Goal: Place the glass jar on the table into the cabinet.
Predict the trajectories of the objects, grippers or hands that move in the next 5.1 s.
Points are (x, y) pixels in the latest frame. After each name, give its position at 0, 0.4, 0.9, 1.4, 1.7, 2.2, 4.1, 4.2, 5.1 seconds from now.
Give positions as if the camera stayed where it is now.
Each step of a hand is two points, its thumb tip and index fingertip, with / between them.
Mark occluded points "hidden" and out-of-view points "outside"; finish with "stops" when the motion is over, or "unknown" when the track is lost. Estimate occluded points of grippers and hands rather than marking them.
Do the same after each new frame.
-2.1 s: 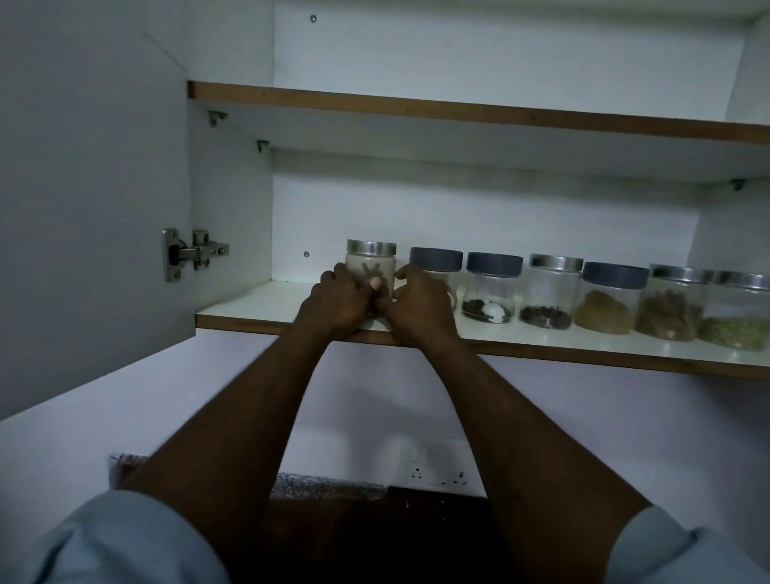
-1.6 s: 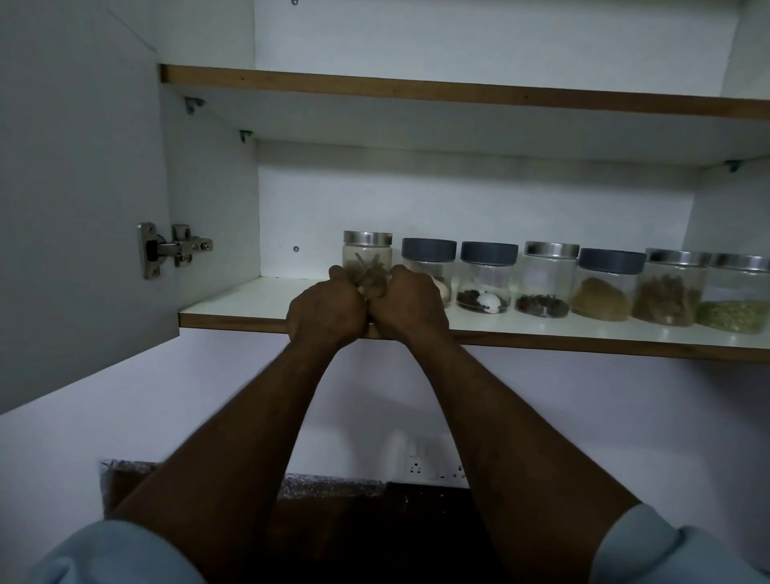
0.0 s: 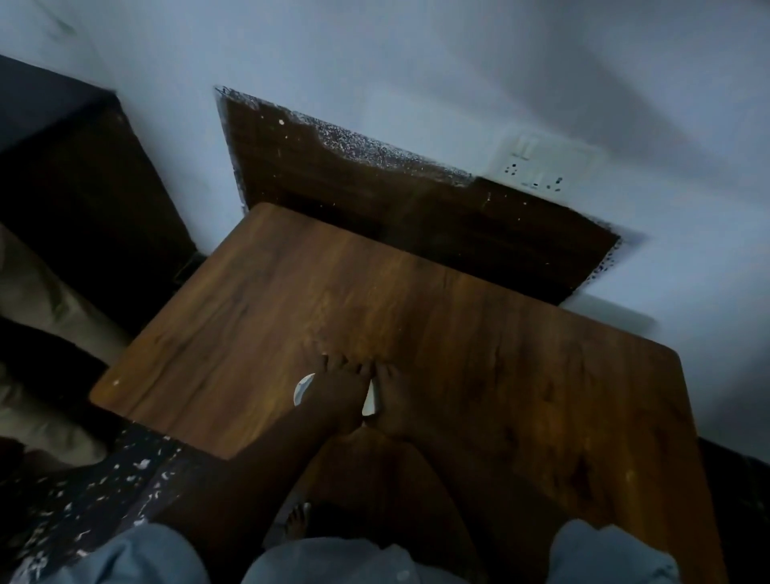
steel-lidded glass jar of red chilli powder: (365, 400) (401, 316) outside outside outside outside outside stops
steel-lidded glass jar of black pepper: (307, 393) hidden hidden hidden hidden hidden hidden hidden outside

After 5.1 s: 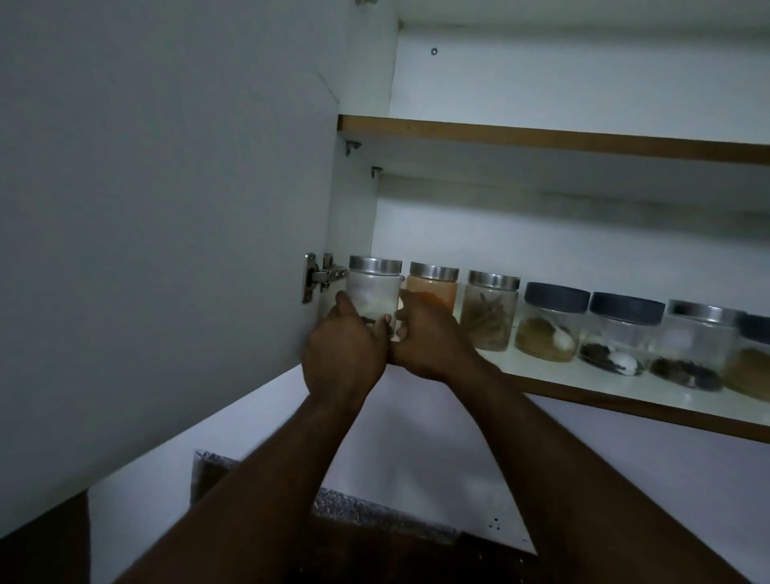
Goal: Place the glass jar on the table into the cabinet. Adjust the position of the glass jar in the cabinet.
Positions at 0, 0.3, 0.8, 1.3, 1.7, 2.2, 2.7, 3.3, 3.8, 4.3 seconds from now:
left hand: (381, 322)/(341, 313) (383, 311)/(345, 294) (402, 310)/(347, 287) (387, 305)/(376, 301) (402, 322)/(364, 297) (413, 313)/(359, 290) (388, 313)/(362, 299) stops
right hand: (371, 336)/(380, 312) (371, 344)/(388, 318) (378, 338)/(393, 321) (402, 307)/(397, 293) (412, 309)/(405, 296) (371, 275)/(382, 246) (371, 284)/(378, 256) (406, 273)/(437, 251) (415, 287)/(422, 261) (413, 283)/(428, 254)

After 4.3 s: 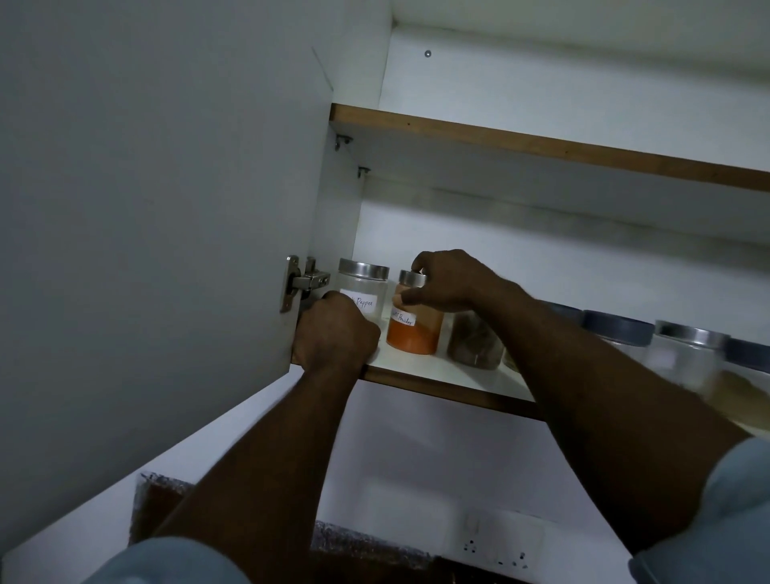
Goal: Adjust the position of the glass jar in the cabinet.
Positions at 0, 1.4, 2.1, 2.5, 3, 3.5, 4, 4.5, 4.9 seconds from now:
steel-lidded glass jar of cinnamon: (478, 332) (478, 332) (488, 327) (492, 325) (487, 328) (477, 325) stops
left hand: (373, 328)/(343, 310) (373, 327)/(338, 308) (469, 360)/(456, 357) (473, 350)/(450, 350) (463, 350)/(445, 350) (461, 344)/(446, 350) (460, 343)/(447, 347) (458, 345)/(444, 348) (470, 353)/(456, 356)
right hand: (400, 296)/(415, 265) (418, 268)/(439, 245) (452, 308)/(477, 279) (461, 306)/(485, 276) (460, 305)/(470, 281) (459, 310)/(467, 281) (479, 269)/(501, 270) (534, 324)/(534, 306) (534, 330)/(532, 309)

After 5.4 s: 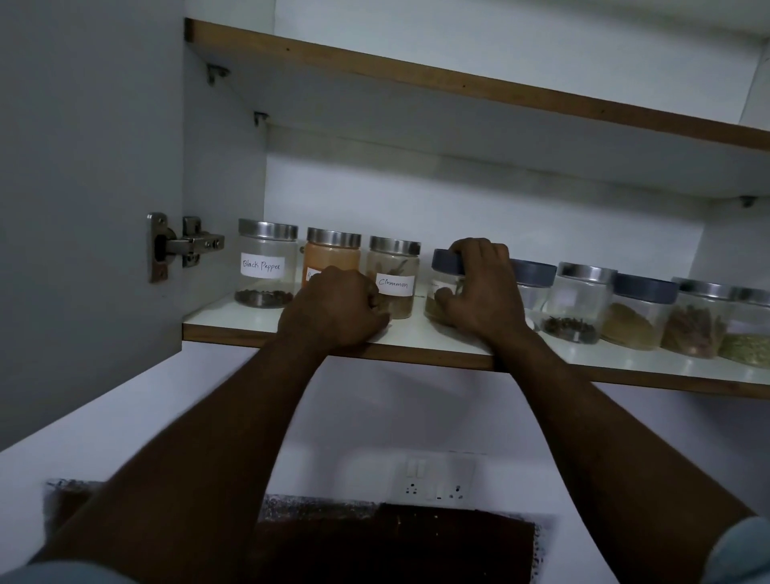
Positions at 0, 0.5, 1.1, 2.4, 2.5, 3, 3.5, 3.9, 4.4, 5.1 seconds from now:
grey-lidded jar of black pepper: (527, 294) (527, 294) (527, 294) (540, 302) (548, 305) (566, 299) (552, 304) (546, 305) (539, 299) (521, 295)
left hand: (386, 309)/(372, 314) (383, 309)/(369, 314) (383, 312)/(372, 316) (403, 316)/(390, 327) (437, 327)/(423, 333) (488, 329)/(470, 323) (486, 331)/(469, 326) (488, 332)/(470, 334) (490, 330)/(475, 328) (488, 332)/(469, 328)
right hand: (436, 291)/(451, 258) (430, 290)/(445, 249) (426, 296)/(444, 257) (516, 292)/(544, 260) (505, 301)/(537, 270) (504, 303)/(538, 262) (495, 316)/(543, 251) (491, 319)/(550, 256) (494, 318)/(553, 254) (488, 321)/(539, 266)

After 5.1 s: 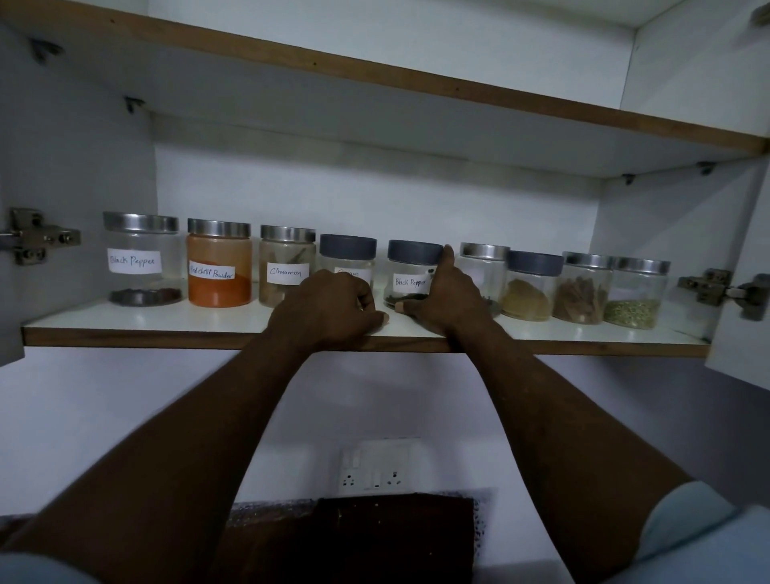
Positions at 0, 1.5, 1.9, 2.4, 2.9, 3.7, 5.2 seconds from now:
steel-lidded glass jar of cloves: (481, 278) (464, 279) (465, 281) (467, 275) (472, 280) (463, 279) (462, 273)
left hand: (383, 314)/(367, 312) (384, 316)/(382, 319) (448, 317)/(447, 325) (447, 312)/(446, 318) (449, 316)/(449, 322) (446, 314)/(448, 322) (523, 317)/(514, 317)
right hand: (393, 305)/(442, 248) (457, 288)/(486, 240) (452, 296)/(481, 245) (449, 297)/(490, 240) (452, 302)/(502, 232) (447, 305)/(486, 249) (521, 285)/(541, 249)

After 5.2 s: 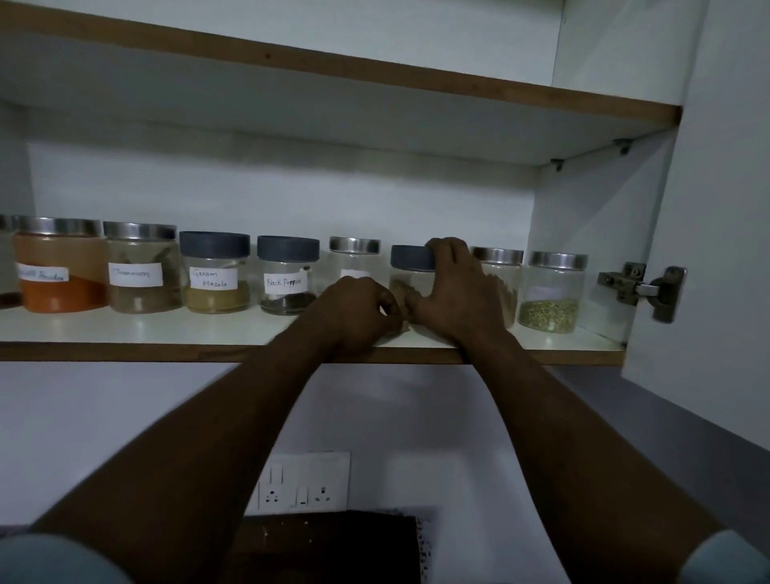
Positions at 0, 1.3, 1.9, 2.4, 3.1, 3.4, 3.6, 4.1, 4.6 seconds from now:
left hand: (401, 322)/(397, 322) (391, 316)/(379, 316) (391, 320)/(381, 322) (396, 318)/(380, 324) (394, 320)/(384, 320) (390, 320)/(379, 319) (391, 321)/(382, 323) (393, 318)/(378, 328) (448, 327)/(444, 327)
right hand: (402, 286)/(430, 246) (392, 296)/(452, 229) (387, 307)/(451, 244) (394, 306)/(449, 252) (399, 309)/(441, 258) (398, 313)/(437, 262) (394, 312)/(434, 263) (394, 309)/(452, 252) (500, 257)/(513, 218)

